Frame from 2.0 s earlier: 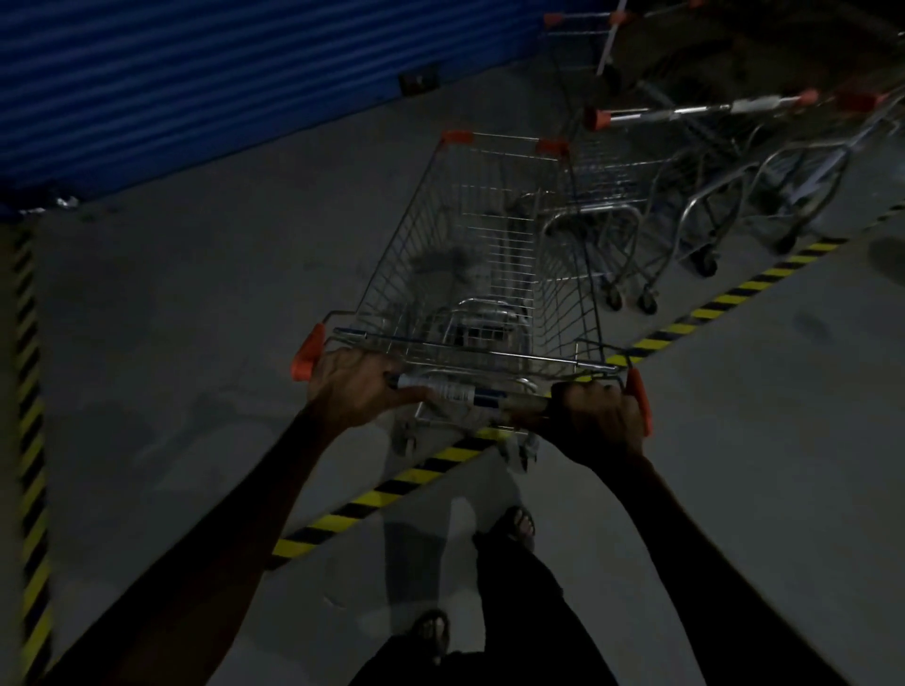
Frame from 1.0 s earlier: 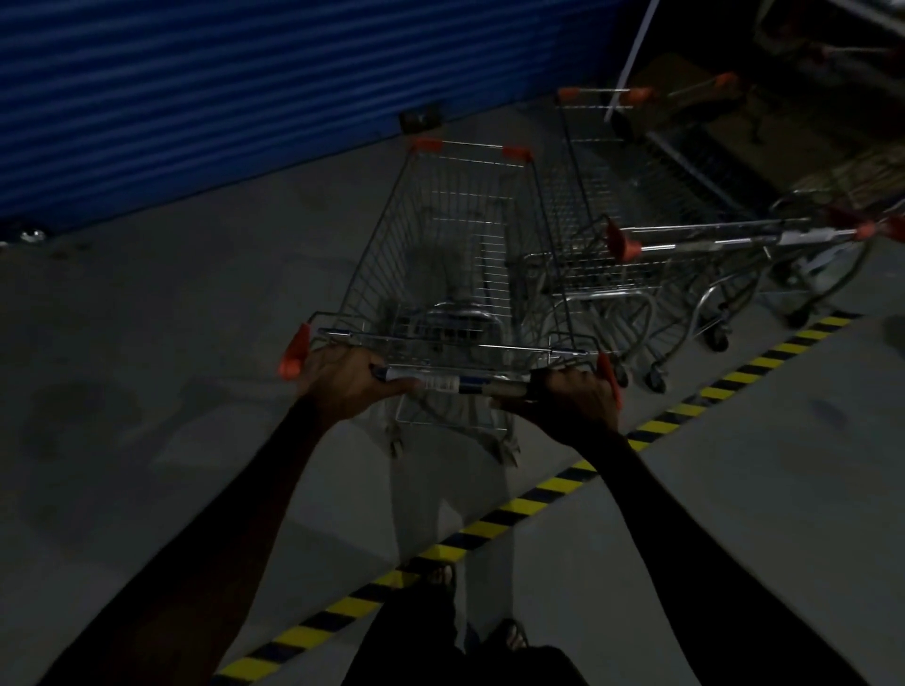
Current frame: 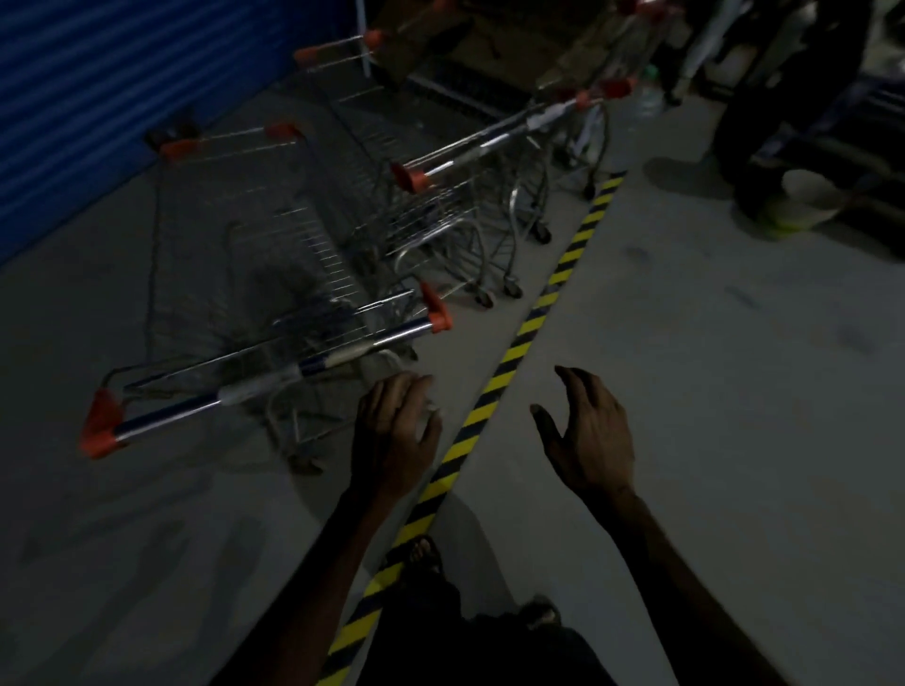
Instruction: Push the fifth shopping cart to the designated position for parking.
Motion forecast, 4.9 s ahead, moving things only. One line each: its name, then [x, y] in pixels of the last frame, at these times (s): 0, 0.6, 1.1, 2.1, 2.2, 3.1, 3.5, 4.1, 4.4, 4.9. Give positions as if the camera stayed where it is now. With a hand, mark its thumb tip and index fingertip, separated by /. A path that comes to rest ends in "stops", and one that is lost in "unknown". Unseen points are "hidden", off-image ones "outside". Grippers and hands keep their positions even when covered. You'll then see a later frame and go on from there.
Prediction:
left hand: [431, 408]/[425, 381] [688, 560]/[693, 522] outside outside outside outside unknown
right hand: [538, 405]/[561, 371] [850, 612]/[896, 595] outside outside outside unknown

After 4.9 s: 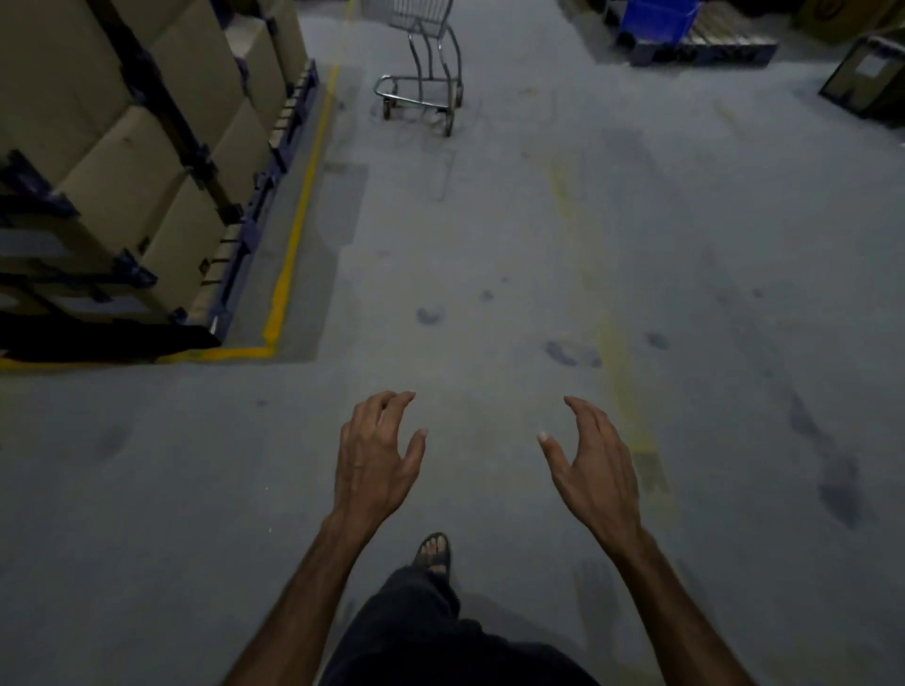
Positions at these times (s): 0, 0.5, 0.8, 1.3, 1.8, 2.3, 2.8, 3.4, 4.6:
wire shopping cart with orange corners: [421, 34] [421, 34] [421, 34] [421, 34] [421, 34] [421, 34] [421, 34] [421, 34] outside
left hand: [417, 431]/[407, 396] [444, 255]/[438, 228] [462, 176]/[455, 156] [471, 111]/[464, 99] [472, 44]/[467, 35] [491, 9]/[486, 0] outside outside outside
right hand: [547, 431]/[571, 400] [543, 254]/[563, 241] [550, 178]/[567, 166] [536, 108]/[549, 100] [525, 44]/[538, 39] [537, 10]/[547, 6] outside outside outside

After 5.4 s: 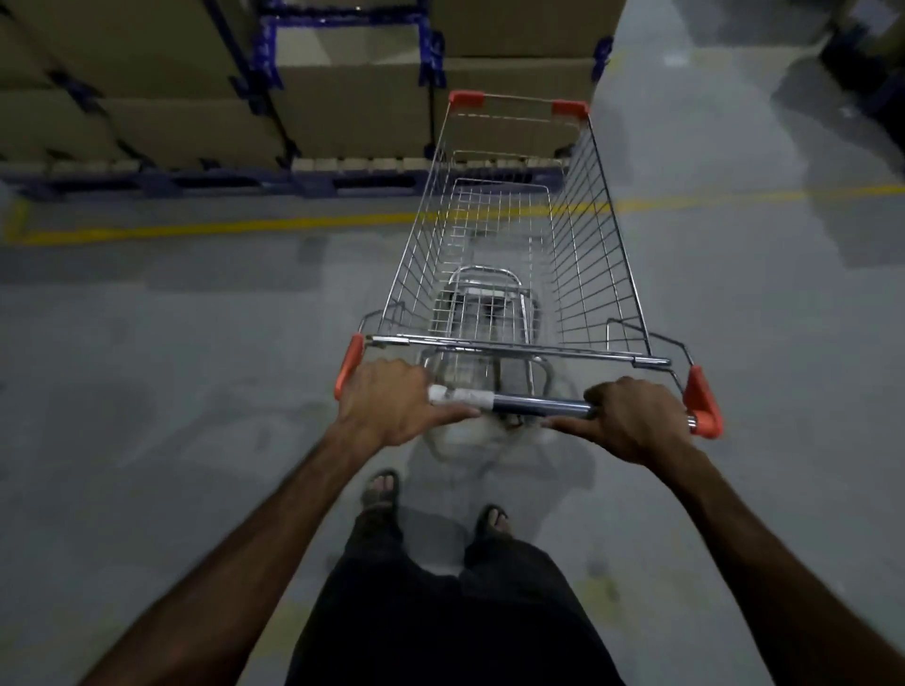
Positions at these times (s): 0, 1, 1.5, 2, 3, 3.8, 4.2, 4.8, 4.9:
wire shopping cart with orange corners: [506, 257] [256, 319] [49, 415] outside outside outside outside outside outside
left hand: [479, 406]/[412, 410] [262, 533]/[214, 582] [35, 630]/outside outside outside outside outside outside outside
right hand: [550, 422]/[604, 420] [342, 484]/[401, 425] [114, 531]/[191, 452] outside outside outside outside outside outside

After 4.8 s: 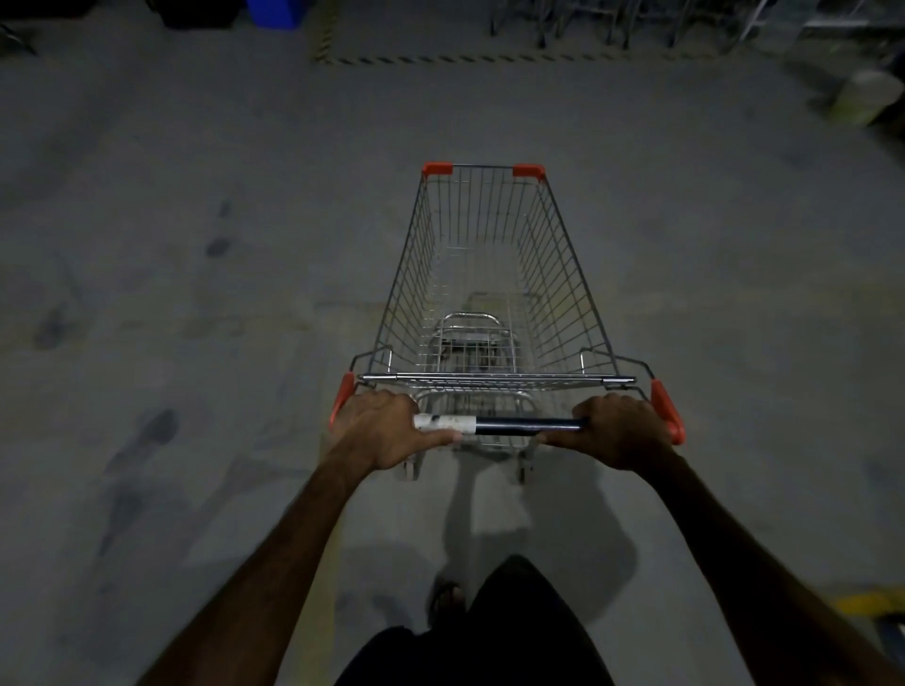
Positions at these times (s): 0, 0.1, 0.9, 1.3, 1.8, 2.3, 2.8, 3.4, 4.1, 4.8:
wire shopping cart with orange corners: [484, 290] [480, 268] [476, 135] [473, 88] [477, 41] [477, 5] outside outside outside outside
left hand: [462, 433]/[407, 429] [460, 388]/[406, 389] [476, 159]/[440, 176] [470, 89]/[437, 115] [473, 28]/[446, 48] outside/[450, 8] outside outside outside outside
right hand: [544, 436]/[585, 436] [536, 388]/[575, 393] [526, 157]/[555, 172] [513, 92]/[538, 108] [509, 31]/[532, 51] outside/[525, 4] outside outside outside outside

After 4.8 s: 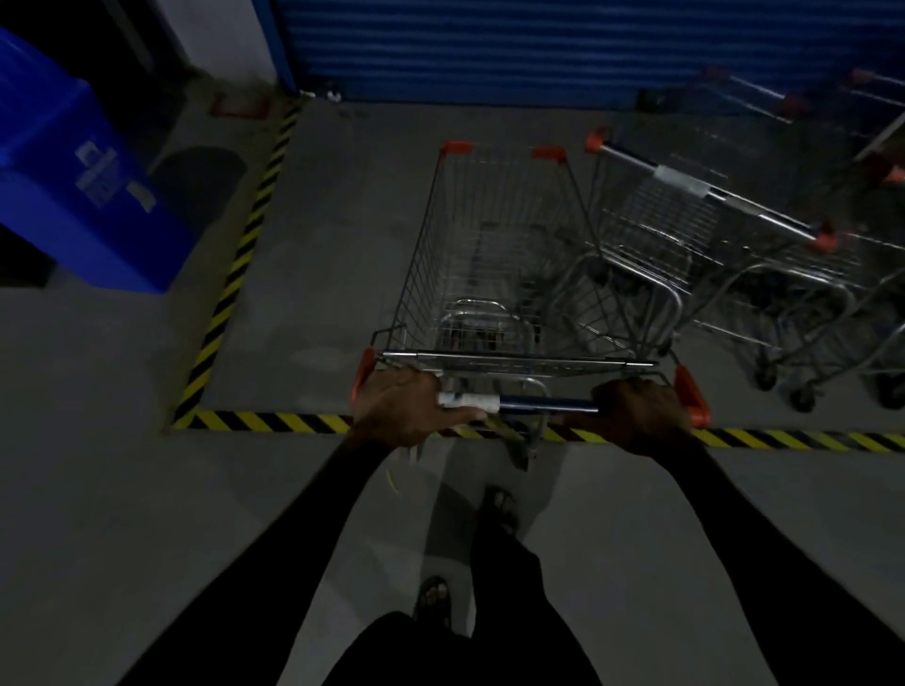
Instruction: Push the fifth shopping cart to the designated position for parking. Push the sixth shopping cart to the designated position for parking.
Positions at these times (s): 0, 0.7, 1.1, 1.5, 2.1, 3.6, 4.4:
wire shopping cart with orange corners: [501, 269] [505, 181] [505, 176] [499, 216] [499, 216] hidden hidden
left hand: [480, 414]/[417, 412] [526, 248]/[473, 271] [514, 241]/[481, 250] [436, 257]/[415, 258] [277, 441]/[249, 448] outside unknown
right hand: [561, 418]/[612, 418] [587, 237]/[613, 253] [583, 227]/[612, 246] [521, 203]/[530, 220] [325, 344]/[330, 345] outside outside

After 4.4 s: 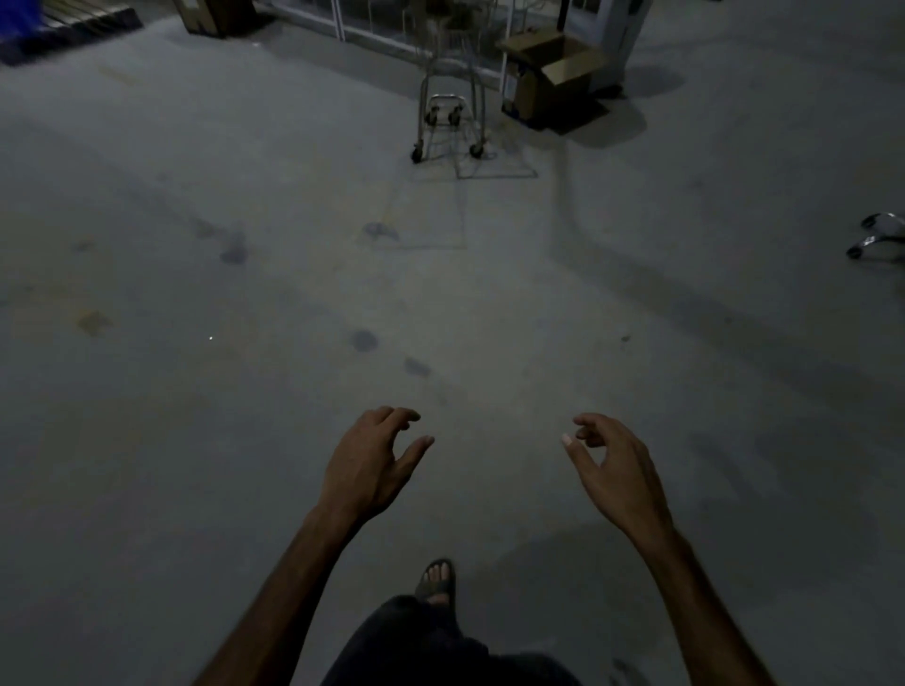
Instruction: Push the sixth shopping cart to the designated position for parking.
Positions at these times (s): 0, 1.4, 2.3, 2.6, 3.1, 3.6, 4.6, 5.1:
wire shopping cart missing one orange corner: [452, 57] [452, 57] [452, 57] [452, 57] [452, 57] [452, 57] outside outside
left hand: [428, 435]/[415, 418] [459, 123]/[451, 124] [455, 42]/[448, 45] [456, 18]/[449, 21] [455, 0]/[450, 4] outside outside outside
right hand: [567, 438]/[575, 423] [527, 125]/[530, 121] [503, 48]/[505, 48] [500, 22]/[502, 22] [493, 1]/[496, 1] outside outside outside

